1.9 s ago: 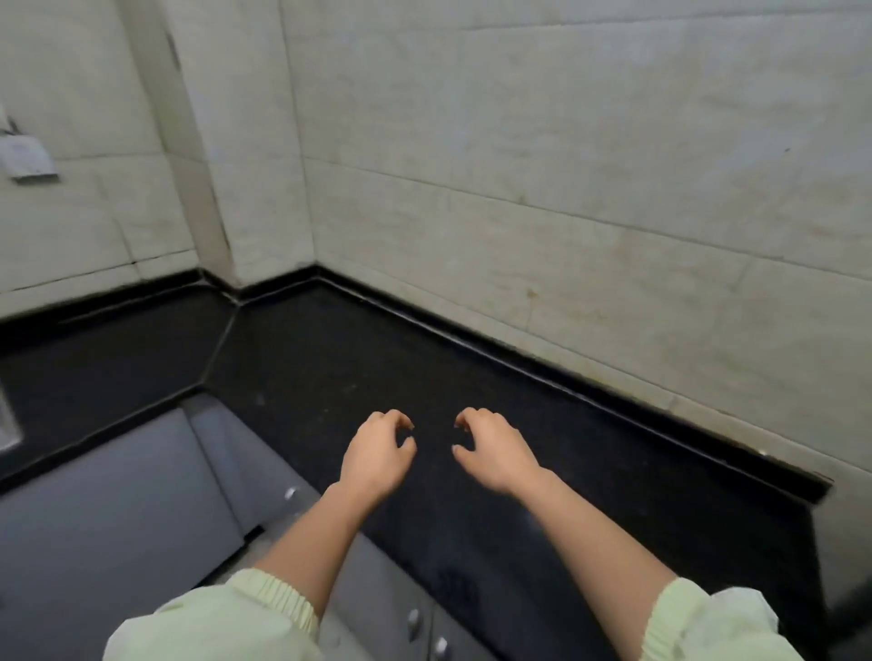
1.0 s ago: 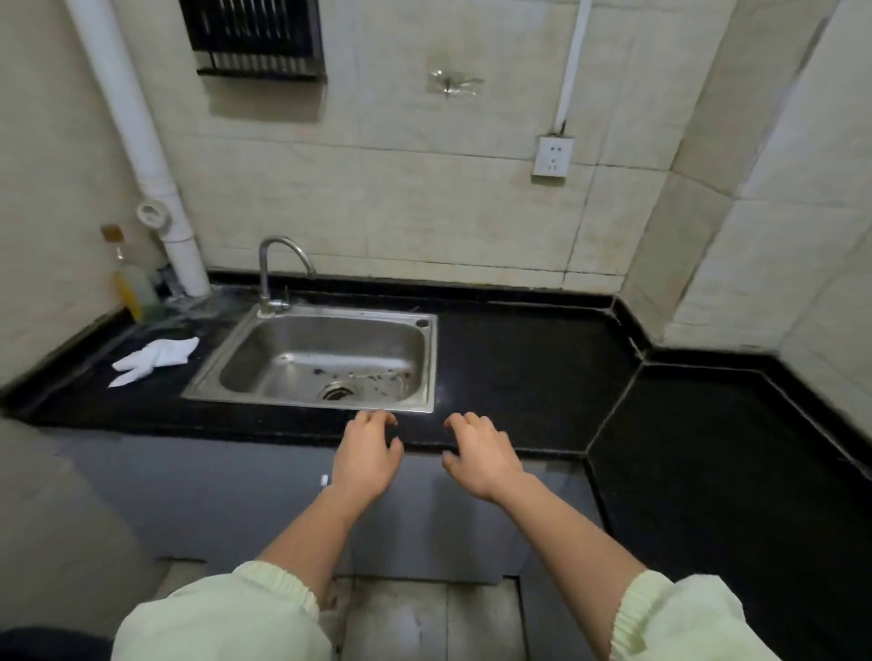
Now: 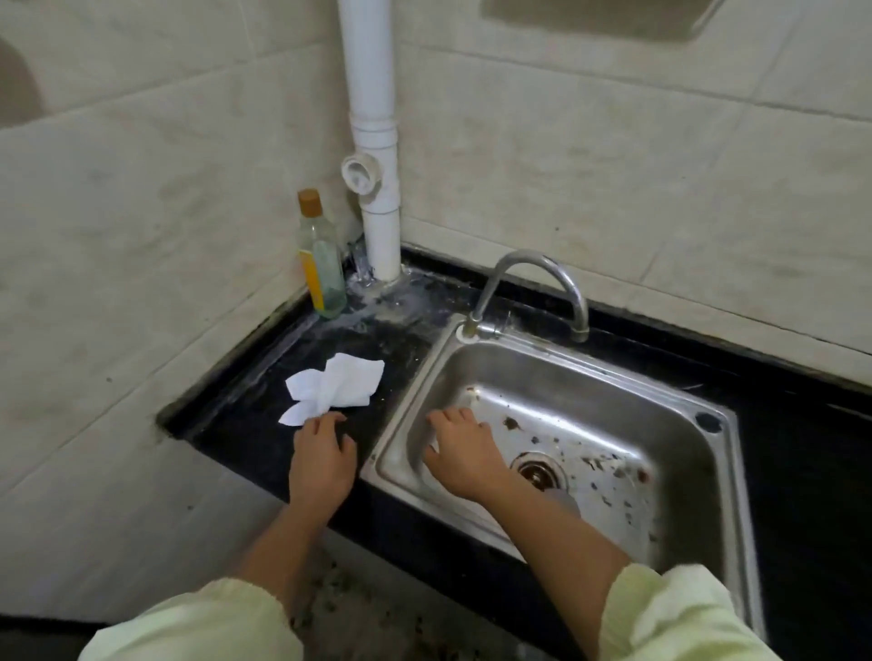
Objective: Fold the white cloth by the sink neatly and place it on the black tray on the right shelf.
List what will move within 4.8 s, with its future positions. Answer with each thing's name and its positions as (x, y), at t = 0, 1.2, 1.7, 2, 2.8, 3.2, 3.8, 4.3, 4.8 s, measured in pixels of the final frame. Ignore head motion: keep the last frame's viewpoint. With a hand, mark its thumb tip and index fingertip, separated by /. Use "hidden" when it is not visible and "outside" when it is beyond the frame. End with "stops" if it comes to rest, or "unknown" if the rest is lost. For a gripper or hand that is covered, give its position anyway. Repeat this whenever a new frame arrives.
white cloth: (334, 386) (413, 399) (620, 505) outside hidden hidden hidden hidden hidden
left hand: (345, 437)/(340, 418) (413, 372)/(418, 379) (640, 483)/(635, 483) (858, 630)/(853, 631) unknown
right hand: (429, 437)/(429, 413) (425, 401)/(428, 357) (632, 513)/(640, 502) outside unknown

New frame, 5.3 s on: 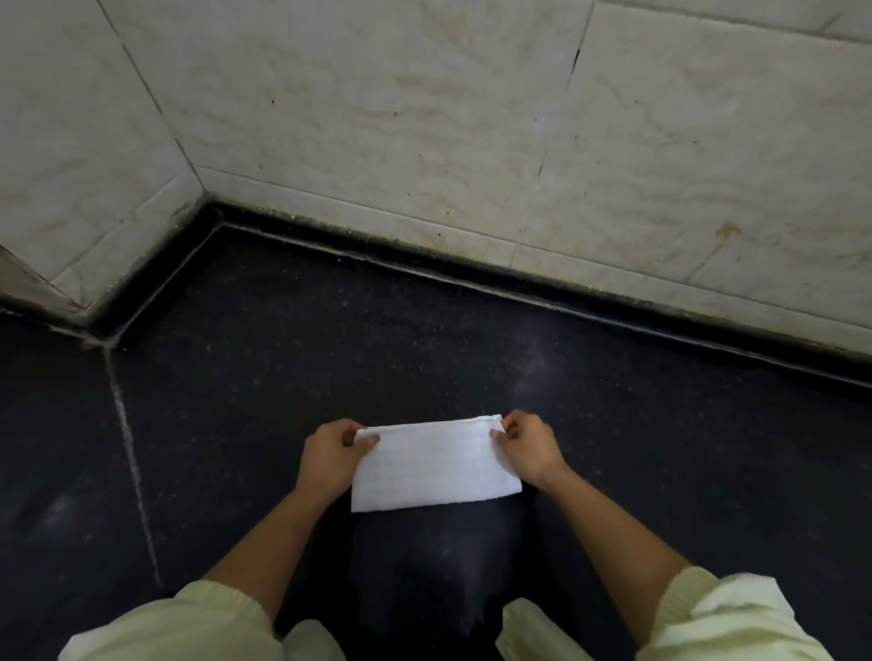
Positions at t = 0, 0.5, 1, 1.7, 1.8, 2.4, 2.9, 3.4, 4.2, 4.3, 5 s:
white cloth: (435, 465) (432, 461) (432, 465) (429, 471) (427, 469) (382, 464) (377, 457) (379, 473) (449, 476) (482, 486) outside
left hand: (374, 432)/(371, 434) (366, 430)/(355, 421) (385, 486)/(361, 471) (375, 496)/(361, 473) (371, 496)/(361, 473) (362, 475)/(360, 469) (346, 459)/(356, 471) (348, 474)/(344, 482) (425, 479)/(433, 470) (454, 479)/(468, 470) outside
right hand: (497, 427)/(501, 436) (499, 420)/(509, 423) (504, 465)/(516, 479) (490, 473)/(508, 475) (491, 467)/(503, 476) (398, 468)/(406, 468) (363, 489)/(366, 476) (435, 460)/(431, 464) (482, 481)/(465, 458) (512, 497)/(494, 468) outside

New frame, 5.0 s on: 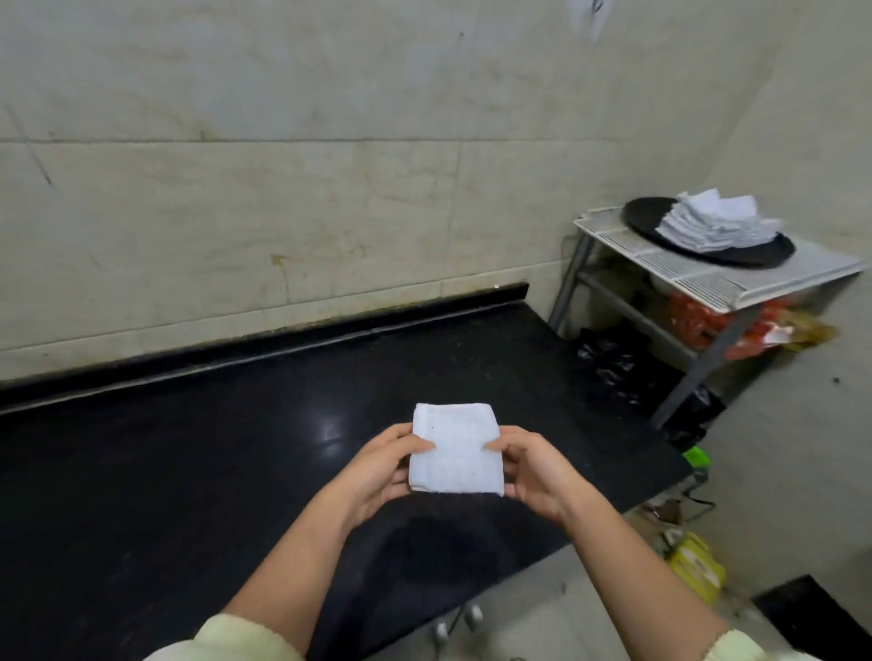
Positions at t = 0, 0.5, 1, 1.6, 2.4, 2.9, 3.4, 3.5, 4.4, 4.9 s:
white cloth: (456, 448) (675, 355) (759, 233) (816, 171) (779, 197) (796, 188) stops
left hand: (432, 447)/(434, 428) (637, 335)/(638, 341) (716, 226)/(718, 231) (778, 172)/(778, 176) (743, 205)/(728, 207) (716, 165)/(702, 158) (714, 201)/(717, 217) (717, 202)/(720, 217) (674, 198)/(634, 226) (707, 188)/(663, 218)
right hand: (487, 452)/(475, 435) (685, 360)/(670, 352) (756, 243)/(747, 239) (798, 181)/(794, 181) (758, 206)/(767, 202) (764, 172)/(759, 171) (752, 208)/(762, 211) (751, 208)/(757, 215) (741, 190)/(714, 204) (739, 192)/(716, 198)

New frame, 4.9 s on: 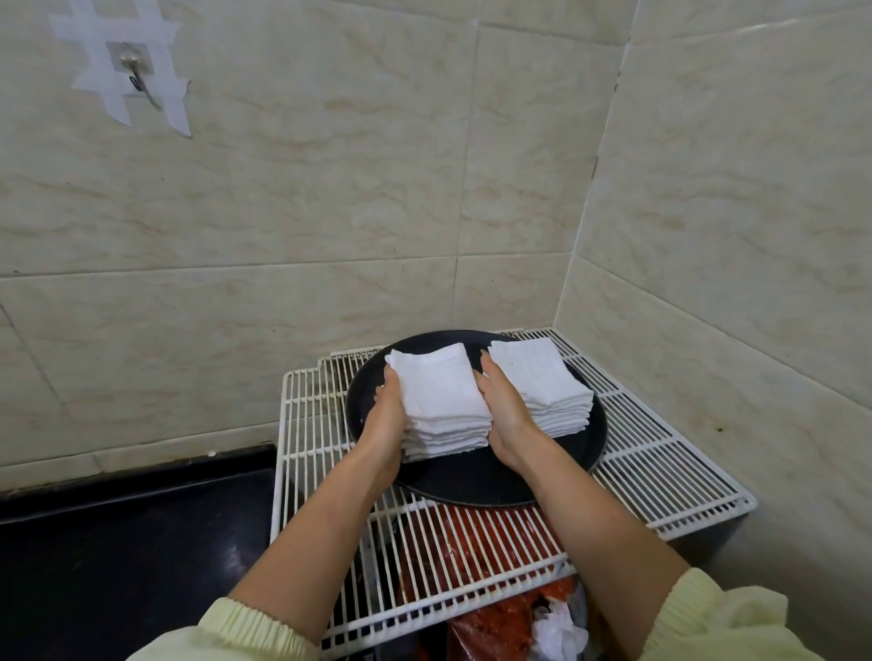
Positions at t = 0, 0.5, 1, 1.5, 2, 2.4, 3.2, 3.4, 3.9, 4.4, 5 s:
left hand: (388, 357)/(399, 381) (385, 348)/(414, 378) (399, 368)/(383, 340) (391, 322)/(414, 344) (408, 334)/(431, 365) (405, 336)/(412, 336) (443, 410)/(432, 384) (432, 390)/(434, 381) (430, 413)/(430, 400) (433, 423)/(436, 406) (394, 358)/(388, 367)
right hand: (477, 357)/(454, 361) (464, 338)/(454, 355) (464, 358)/(451, 377) (473, 348)/(451, 349) (464, 457)/(421, 443) (474, 406)/(475, 406) (449, 396)/(449, 390) (452, 408)/(455, 389) (475, 411)/(471, 403) (468, 421)/(469, 406) (462, 357)/(485, 377)

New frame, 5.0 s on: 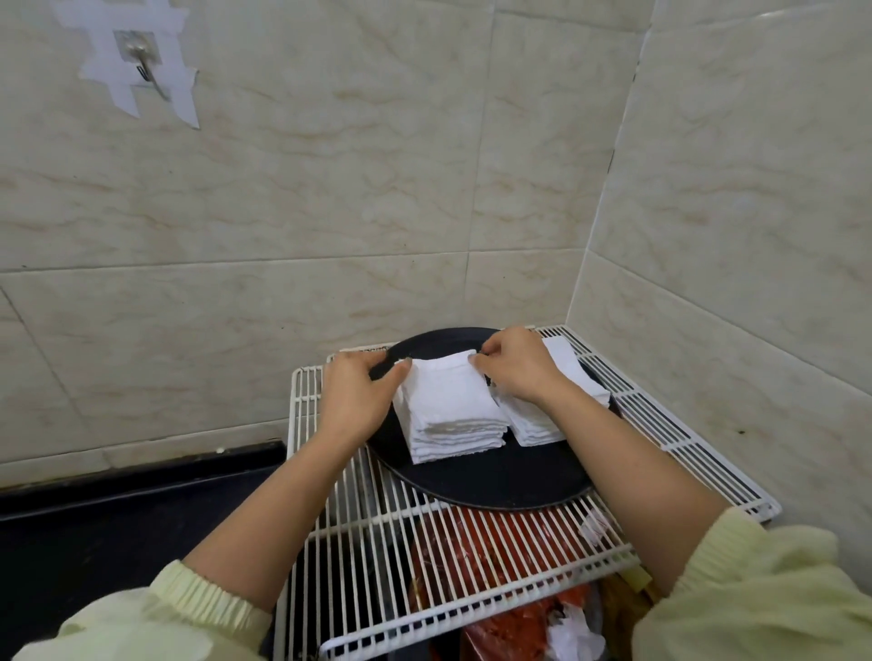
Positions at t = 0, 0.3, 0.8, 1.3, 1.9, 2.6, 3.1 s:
white cloth: (567, 365) (567, 365) (567, 365) (567, 365) (586, 363) (593, 370) (576, 370)
left hand: (405, 356)/(399, 365) (402, 355)/(403, 353) (399, 346)/(396, 338) (442, 367)/(446, 354) (557, 356)/(525, 351) (549, 365)/(534, 369) (514, 354)/(490, 372)
right hand: (475, 355)/(498, 375) (476, 352)/(478, 368) (478, 349)/(481, 358) (515, 330)/(515, 331) (590, 348)/(574, 363) (583, 356)/(550, 366) (580, 334)/(543, 350)

